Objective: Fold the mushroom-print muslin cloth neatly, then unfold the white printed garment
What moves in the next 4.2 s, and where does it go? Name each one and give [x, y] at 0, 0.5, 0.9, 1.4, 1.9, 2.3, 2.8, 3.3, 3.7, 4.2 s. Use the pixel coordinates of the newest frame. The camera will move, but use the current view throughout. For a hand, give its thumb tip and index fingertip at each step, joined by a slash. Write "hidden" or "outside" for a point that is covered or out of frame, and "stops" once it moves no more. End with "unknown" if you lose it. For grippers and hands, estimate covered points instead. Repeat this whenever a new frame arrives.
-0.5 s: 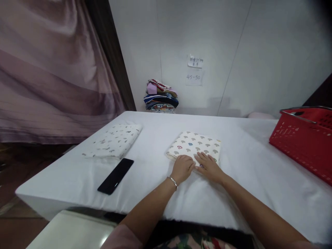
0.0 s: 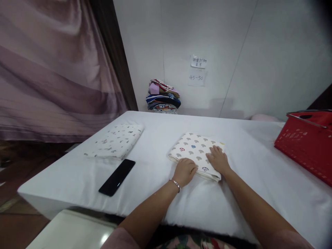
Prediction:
left hand: [197, 167]/[197, 170] [188, 154]/[184, 146] [188, 154]/[184, 146] [188, 154]/[184, 146] [188, 154]/[183, 147] [190, 171]/[185, 163] [192, 160]/[186, 151] [192, 161]/[187, 152] [192, 161]/[187, 152] [182, 152]/[175, 141]
right hand: [208, 154]/[209, 149] [205, 152]/[207, 146] [191, 144]/[193, 138] [193, 147]/[194, 141] [216, 162]/[220, 153] [213, 154]/[210, 146] [195, 142]/[197, 133] [200, 146]/[203, 140] [201, 156]/[202, 149] [217, 165]/[217, 158]

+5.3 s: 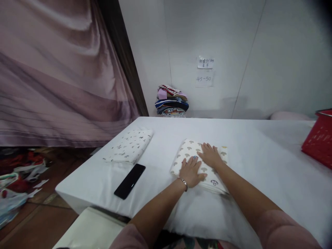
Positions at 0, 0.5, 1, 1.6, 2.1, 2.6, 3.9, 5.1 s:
mushroom-print muslin cloth: [202, 162] [203, 162] [199, 156] [199, 156] [199, 156] [198, 158] [195, 158] [196, 161]
left hand: [206, 172]/[201, 161] [191, 161]/[184, 152] unknown

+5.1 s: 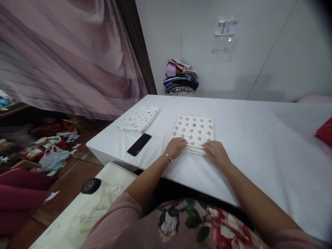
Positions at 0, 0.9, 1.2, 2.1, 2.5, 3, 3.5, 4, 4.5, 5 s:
left hand: [187, 145]/[188, 144] [182, 147]/[185, 143] [182, 145]/[184, 145] [191, 143]/[190, 135] [190, 143]/[190, 135] [179, 137]/[180, 136] [174, 135]/[171, 139] [177, 130]/[174, 136] [175, 129]/[174, 132] [175, 128]/[174, 131]
right hand: [205, 149]/[202, 147] [204, 150]/[200, 147] [206, 150]/[201, 148] [203, 151]/[200, 151] [194, 124]/[196, 120] [197, 127]/[199, 124] stops

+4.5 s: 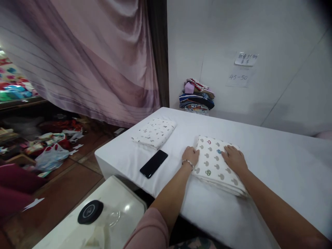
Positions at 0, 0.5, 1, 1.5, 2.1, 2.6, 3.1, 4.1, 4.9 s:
left hand: [197, 151]/[196, 154] [198, 150]/[196, 153] [196, 150]/[196, 153] [195, 150]/[196, 154] [196, 150]/[196, 154] [196, 150]/[196, 154] [195, 150]/[196, 154] [220, 172]/[219, 164] [233, 175]/[230, 165]
right hand: [223, 152]/[223, 149] [222, 152]/[222, 149] [200, 147]/[200, 141] [200, 146]/[198, 141] [201, 144]/[196, 142] [198, 145]/[196, 140] [199, 175]/[196, 162] [223, 193]/[218, 176] [238, 196]/[232, 179]

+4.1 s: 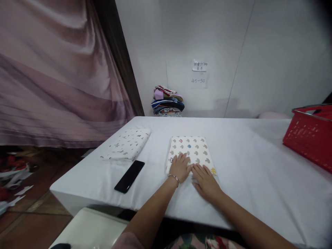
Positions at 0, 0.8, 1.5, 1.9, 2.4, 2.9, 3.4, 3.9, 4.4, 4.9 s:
mushroom-print muslin cloth: [189, 156] [189, 155] [190, 155] [191, 156] [191, 154] [190, 155] [211, 158] [217, 157] stops
left hand: [191, 165]/[191, 158] [201, 164]/[199, 156] [200, 165]/[199, 157] [200, 165]/[199, 157] [200, 165]/[199, 158] [200, 167]/[199, 162] [227, 208]/[226, 196] [187, 162]/[187, 156] [189, 155]/[188, 148] [189, 153]/[189, 148]
right hand: [196, 181]/[190, 168] [207, 179]/[201, 167] [206, 135]/[205, 136] [203, 136]/[203, 137] [215, 138]/[215, 142] [209, 159]/[213, 153] unknown

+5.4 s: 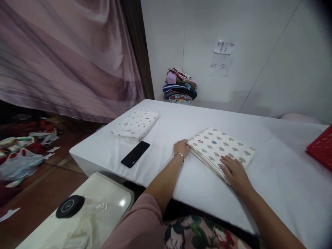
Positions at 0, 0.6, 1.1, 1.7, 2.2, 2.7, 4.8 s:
mushroom-print muslin cloth: [220, 151] [220, 150] [220, 150] [220, 151] [219, 150] [222, 151] [206, 157]
left hand: [188, 144]/[190, 142] [188, 148]/[189, 142] [192, 147]/[190, 141] [190, 145]/[191, 145] [187, 145]/[189, 143] [202, 141]/[204, 136] [194, 134]/[189, 135]
right hand: [221, 167]/[219, 161] [217, 168]/[215, 159] [215, 170]/[212, 159] [215, 171]/[212, 159] [216, 172]/[211, 160] [217, 172]/[209, 160] [205, 144]/[208, 138]

